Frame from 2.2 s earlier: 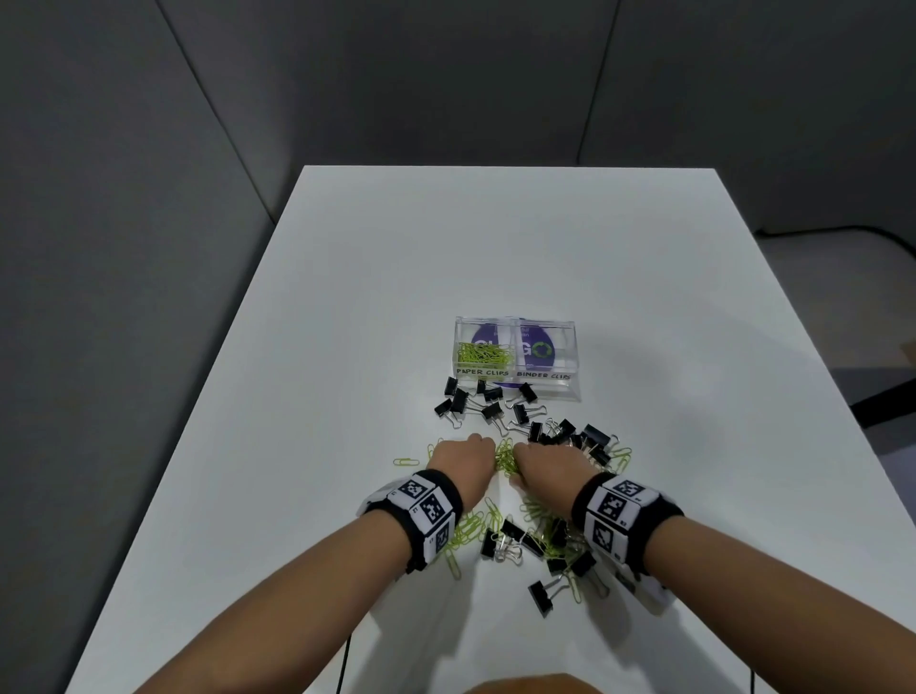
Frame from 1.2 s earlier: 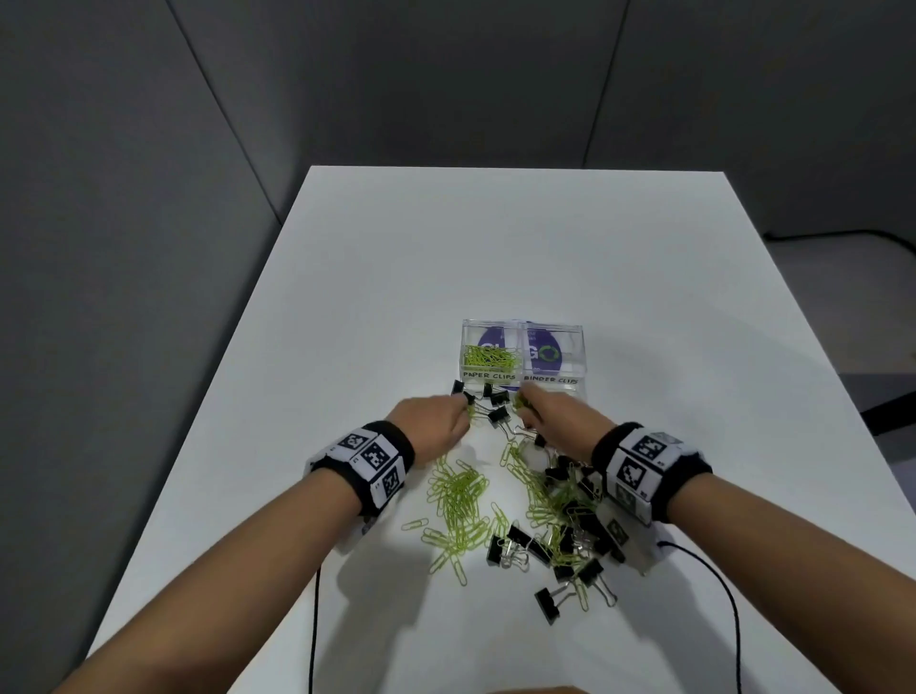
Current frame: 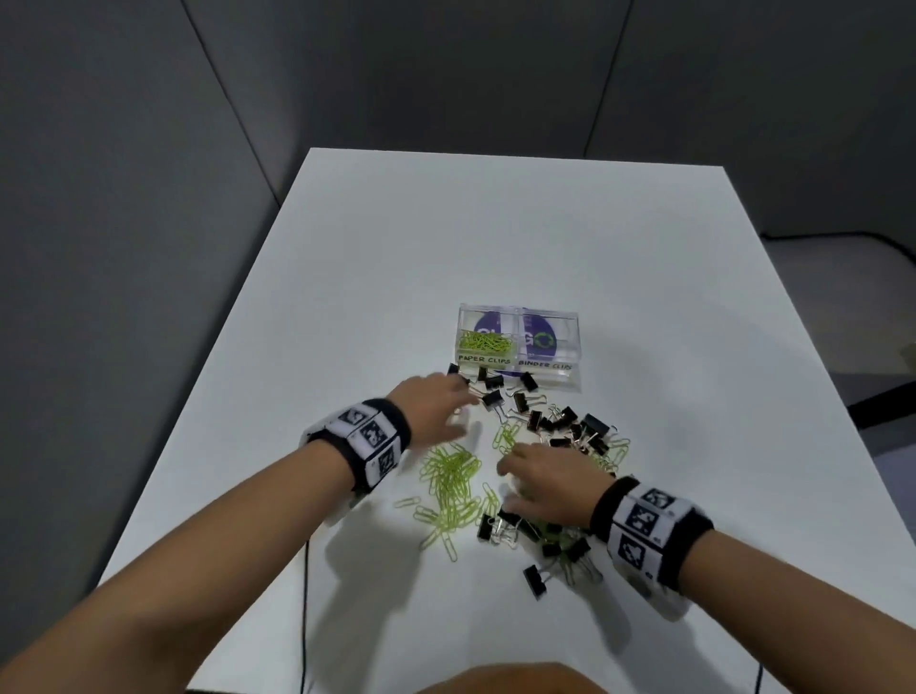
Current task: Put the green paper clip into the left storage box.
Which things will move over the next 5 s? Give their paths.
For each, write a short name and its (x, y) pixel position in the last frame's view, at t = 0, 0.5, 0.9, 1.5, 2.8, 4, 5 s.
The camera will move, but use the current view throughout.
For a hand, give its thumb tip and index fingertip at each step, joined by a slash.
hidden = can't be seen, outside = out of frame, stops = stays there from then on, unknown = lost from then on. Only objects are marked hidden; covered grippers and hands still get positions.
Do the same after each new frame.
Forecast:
pile of green paper clips: (451, 486) (465, 492) (513, 475) (502, 502) stops
black binder clip: (485, 528) (491, 517) (514, 459) (544, 381) hidden hidden hidden
left hand: (474, 426)/(483, 395) (449, 500)/(444, 453) (505, 480)/(514, 443) (472, 426)/(499, 401) (512, 427)/(515, 415) (529, 444)/(535, 433) (531, 464)/(540, 446)
right hand: (499, 497)/(496, 469) (518, 515)/(496, 497) (524, 470)/(515, 463) (543, 392)/(535, 368) (562, 462)/(543, 435) (572, 443)/(567, 438) (566, 455)/(568, 447)

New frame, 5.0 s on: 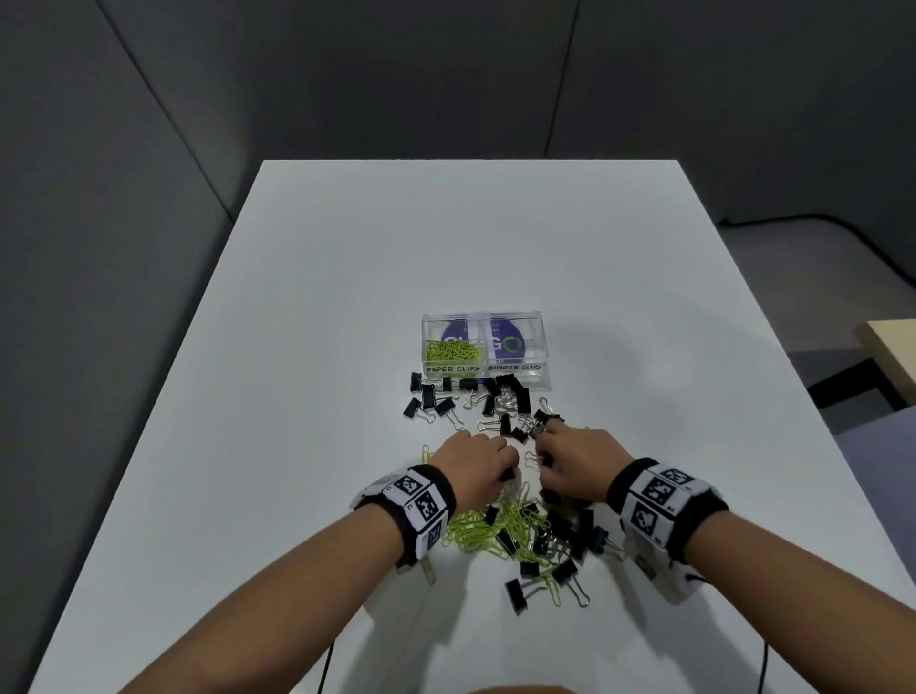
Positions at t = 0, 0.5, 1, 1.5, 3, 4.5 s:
pile of green paper clips: (479, 525) (479, 525) (479, 525) (479, 525) (468, 510) (459, 506)
black binder clip: hidden (484, 492) (487, 493) (486, 462) (444, 437) (444, 437)
left hand: (504, 473)/(513, 453) (495, 419)/(495, 406) (481, 486)/(508, 479) (491, 466)/(499, 442) (457, 503)/(462, 470) (454, 519)/(453, 465)
right hand: (539, 460)/(541, 452) (527, 398)/(529, 386) (551, 466)/(547, 457) (531, 488)/(535, 474) (496, 525)/(499, 506) (463, 542)/(480, 477)

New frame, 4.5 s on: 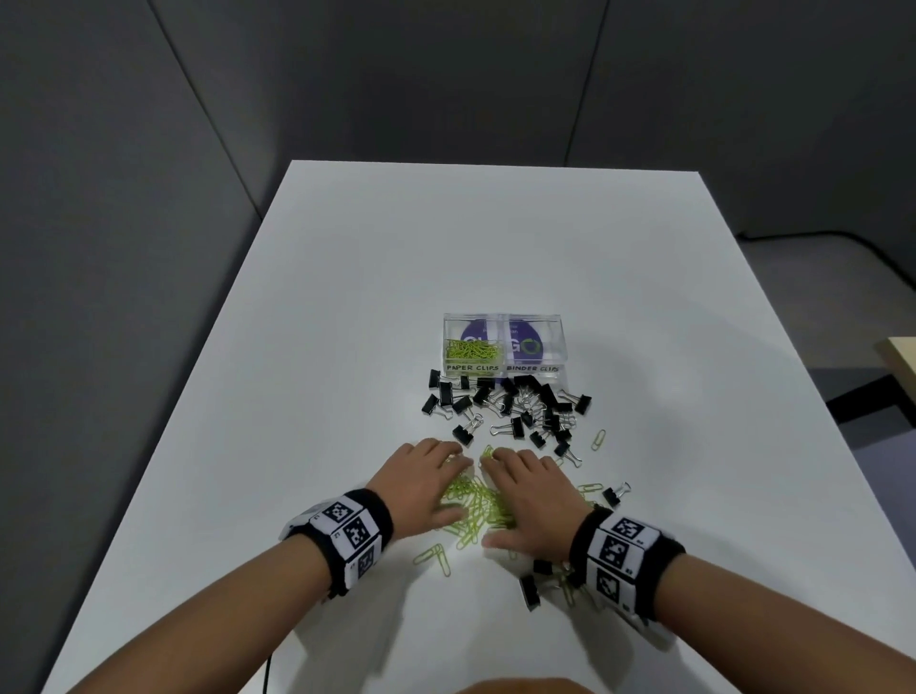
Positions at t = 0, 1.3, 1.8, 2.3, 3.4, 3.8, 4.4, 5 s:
small bunch of green paper clips: hidden (474, 457) (475, 462) (458, 410) (491, 344) hidden hidden hidden
small bunch of green paper clips: hidden (504, 460) (529, 459) (513, 401) hidden hidden hidden hidden
black binder clip: (462, 435) (462, 435) (462, 435) (462, 435) (462, 435) (462, 435) (462, 435) (467, 459)
left hand: (470, 513)/(470, 461) (464, 451)/(464, 452) (484, 454)/(453, 467) (458, 409)/(446, 422) (493, 337)/(493, 333) (477, 468)/(483, 458) (427, 532)/(438, 496) (478, 524)/(475, 464)
right hand: (479, 536)/(496, 475) (508, 456)/(499, 449) (529, 454)/(525, 460) (501, 382)/(504, 399) (521, 423)/(511, 423) (515, 474)/(503, 454) (523, 537)/(514, 486) (496, 522)/(495, 459)

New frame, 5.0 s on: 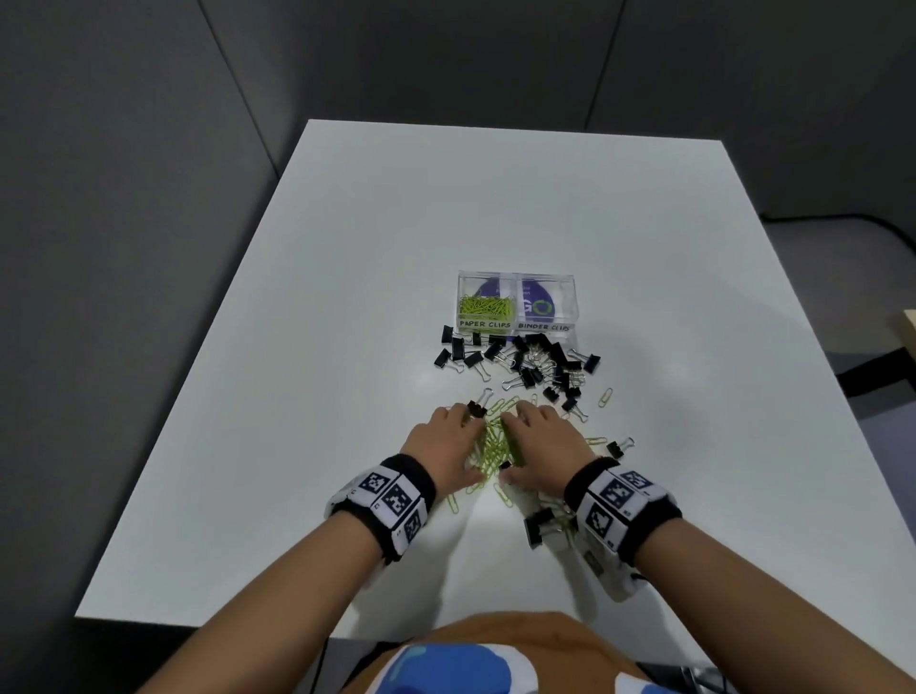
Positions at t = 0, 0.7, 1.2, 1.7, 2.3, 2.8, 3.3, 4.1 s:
pile of green paper clips: (494, 445) (510, 428) (502, 436) stops
left hand: (485, 469)/(484, 415) (476, 443)/(491, 423) (497, 446)/(494, 413) (484, 440)/(489, 413) (483, 427)/(480, 420) (472, 394)/(472, 402) (457, 377)/(444, 401) (483, 463)/(459, 420)
right hand: (503, 468)/(504, 411) (534, 466)/(529, 454) (513, 455)/(504, 411) (517, 431)/(506, 417) (521, 419)/(511, 416) (531, 398)/(520, 402) (528, 382)/(525, 398) (512, 427)/(533, 411)

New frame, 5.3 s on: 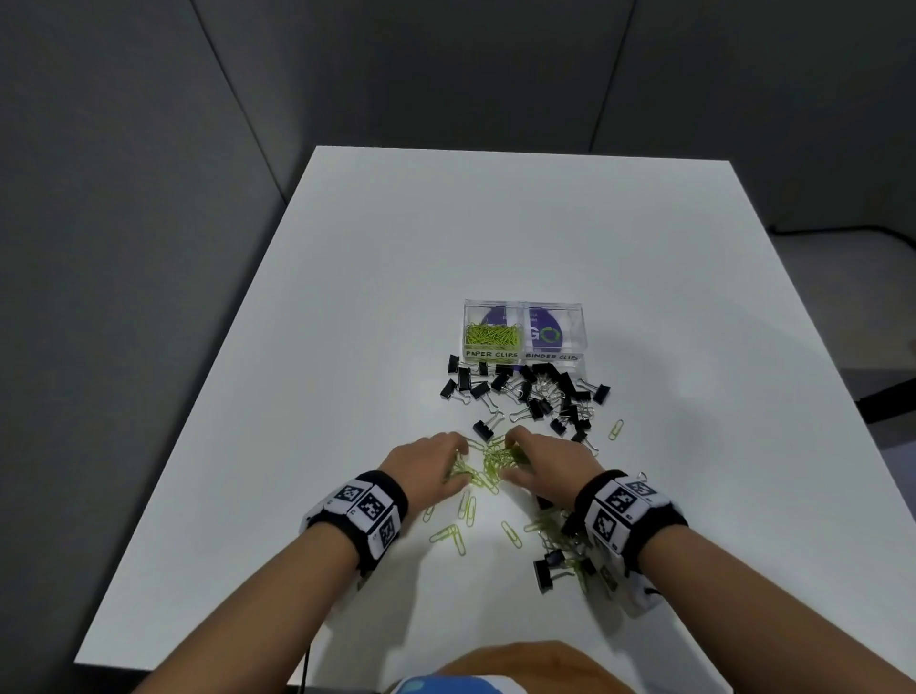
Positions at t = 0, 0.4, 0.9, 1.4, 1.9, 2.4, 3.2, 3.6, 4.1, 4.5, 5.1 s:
pile of green paper clips: (495, 459) (492, 445) (560, 464) stops
bunch of green paper clips: (464, 468) (473, 469) (467, 413) (458, 323) (505, 329) hidden hidden hidden hidden hidden hidden
bunch of green paper clips: (507, 456) (499, 444) (521, 412) (492, 320) hidden hidden hidden hidden hidden hidden hidden
black binder clip: hidden hidden (543, 496) (543, 496) (543, 496) (544, 495) (505, 463) hidden hidden hidden hidden
black binder clip: hidden hidden hidden hidden hidden (577, 493) (583, 462) (576, 441) (572, 407) hidden hidden
black binder clip: hidden hidden hidden hidden hidden hidden hidden hidden hidden (628, 529) (581, 507)
left hand: (473, 472)/(467, 445) (476, 468)/(468, 454) (478, 419)/(463, 425) (464, 324)/(454, 323) (503, 322)/(504, 319) (547, 497)/(556, 474) (514, 471)/(524, 471) (515, 427)/(507, 432) (552, 429)/(560, 421) (576, 529)/(607, 504) (529, 521)/(550, 495)
right hand: (498, 467)/(508, 440) (498, 451)/(512, 442) (510, 414)/(518, 420) (498, 308)/(502, 311) (550, 337)/(538, 337) (581, 488)/(579, 472) (578, 473)/(579, 466) (566, 444)/(561, 451) (575, 407)/(569, 392) (631, 545)/(618, 469) (592, 509)/(589, 497)

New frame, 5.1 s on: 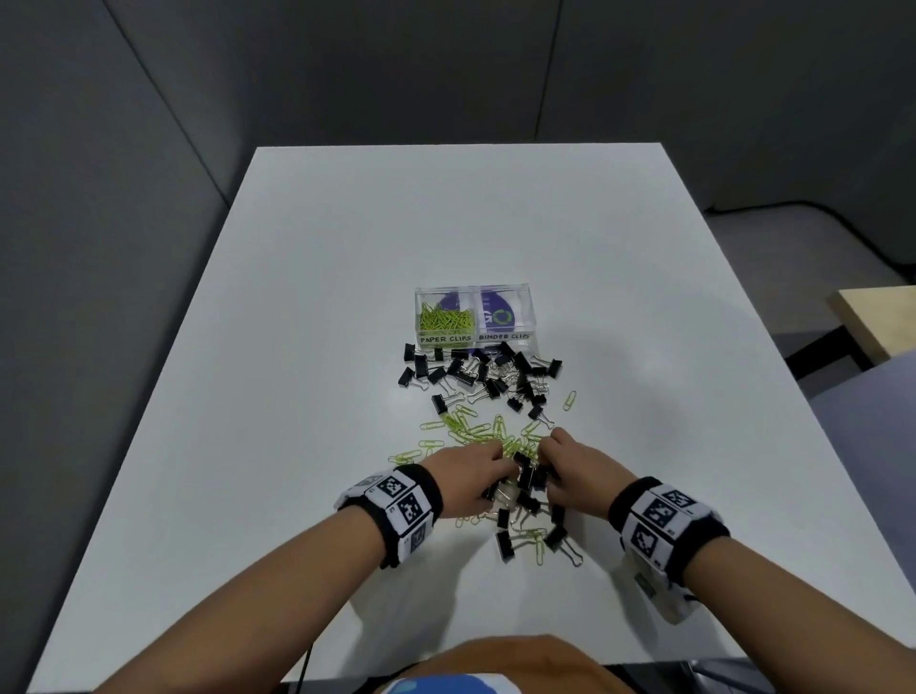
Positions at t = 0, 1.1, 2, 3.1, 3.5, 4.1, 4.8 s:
pile of green paper clips: (482, 434) (482, 434) (482, 434) (482, 434) (484, 450) (479, 482) (482, 477)
black binder clip: (541, 477) (553, 468) (534, 383) hidden hidden hidden hidden
black binder clip: (491, 489) hidden (466, 373) hidden hidden hidden hidden
left hand: (492, 494)/(510, 468) (491, 486)/(499, 482) (473, 377)/(474, 375) (455, 421)/(476, 394) (474, 447)/(483, 431) (500, 455)/(505, 451) (461, 488)/(477, 476)
right hand: (551, 477)/(548, 466) (552, 471)/(547, 468) (523, 381)/(521, 385) (557, 417)/(557, 422) (529, 433)/(528, 436) (525, 488)/(507, 468) (551, 509)/(522, 485)

